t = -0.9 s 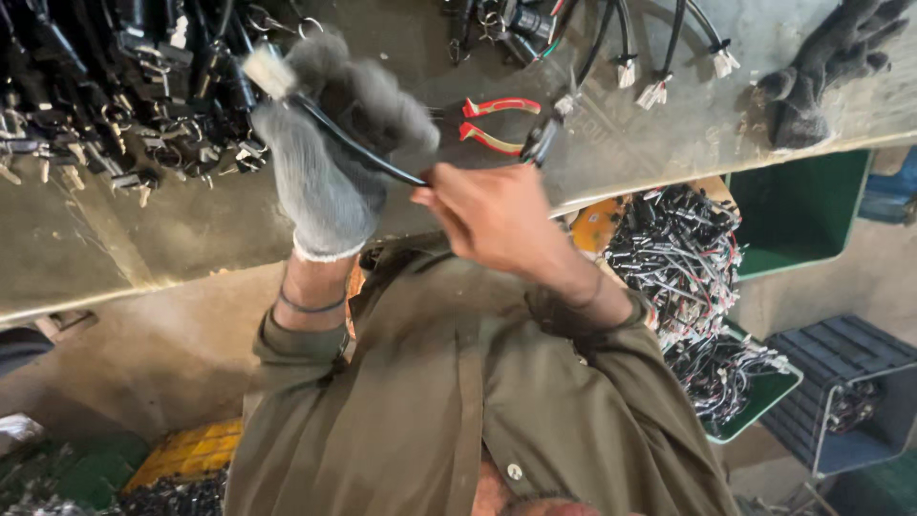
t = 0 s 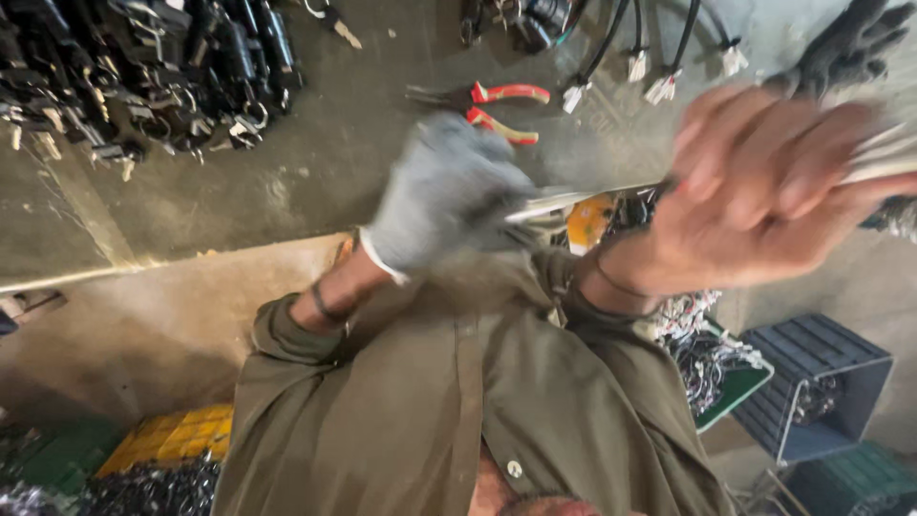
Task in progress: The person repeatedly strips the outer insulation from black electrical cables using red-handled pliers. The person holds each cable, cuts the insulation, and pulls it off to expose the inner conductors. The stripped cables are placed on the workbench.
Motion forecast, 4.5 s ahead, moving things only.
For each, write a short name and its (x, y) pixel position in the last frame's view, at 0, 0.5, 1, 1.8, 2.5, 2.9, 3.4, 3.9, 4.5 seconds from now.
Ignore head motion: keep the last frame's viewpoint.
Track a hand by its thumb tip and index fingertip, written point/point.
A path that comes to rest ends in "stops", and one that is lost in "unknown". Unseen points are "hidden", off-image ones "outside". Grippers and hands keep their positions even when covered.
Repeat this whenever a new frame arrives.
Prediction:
red-handled pliers: (480, 106) (480, 106) (480, 106) (480, 106) (480, 106) (471, 116) (499, 148) (488, 157) (488, 165)
black cable with switch and white connector: (602, 193) (452, 113) (336, 147) (330, 148) (431, 51) (426, 47) (509, 69) (488, 78) (510, 89)
left hand: (522, 210)/(521, 196) (449, 116)/(435, 84) (474, 157)/(454, 116) (478, 193)/(495, 136) (466, 157)/(478, 101) (426, 138)/(437, 114) (442, 161)/(447, 112) (462, 206)/(443, 114) (442, 170)/(439, 110)
right hand: (852, 180)/(772, 175) (474, 147)/(483, 110) (490, 159)/(484, 113) (481, 160)/(470, 164) (492, 128)/(487, 121) (455, 138)/(488, 91) (494, 154)/(494, 126) (470, 166)/(479, 143) (470, 168)/(493, 157)

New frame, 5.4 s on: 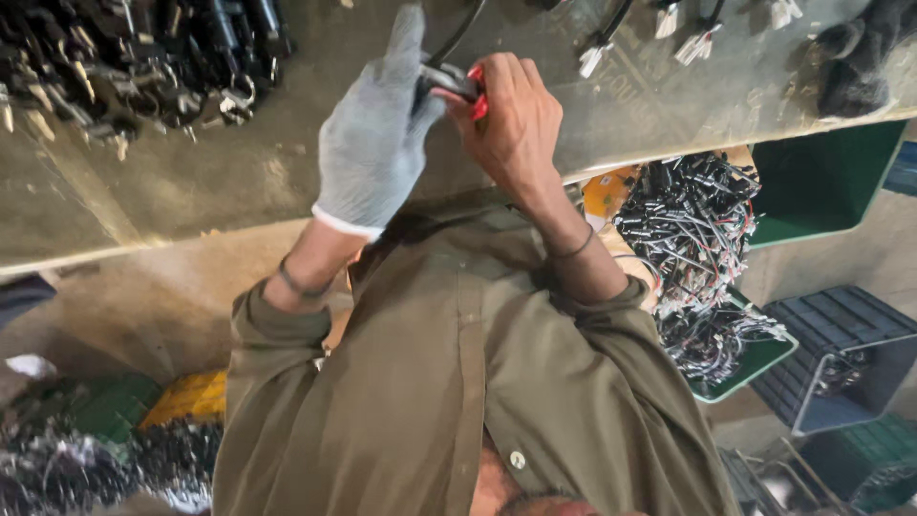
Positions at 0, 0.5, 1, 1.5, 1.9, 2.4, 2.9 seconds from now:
red-handled pliers: (471, 92) (503, 69) stops
black cable with switch and white connector: (668, 6) (614, 49) (567, 86) (527, 119) (577, 108) (474, 2) (618, 169)
left hand: (438, 99)/(412, 18) (357, 50)/outside outside (521, 142)/(519, 115) (499, 158)/(479, 50) (457, 111)/(473, 70) (537, 175)/(541, 154)

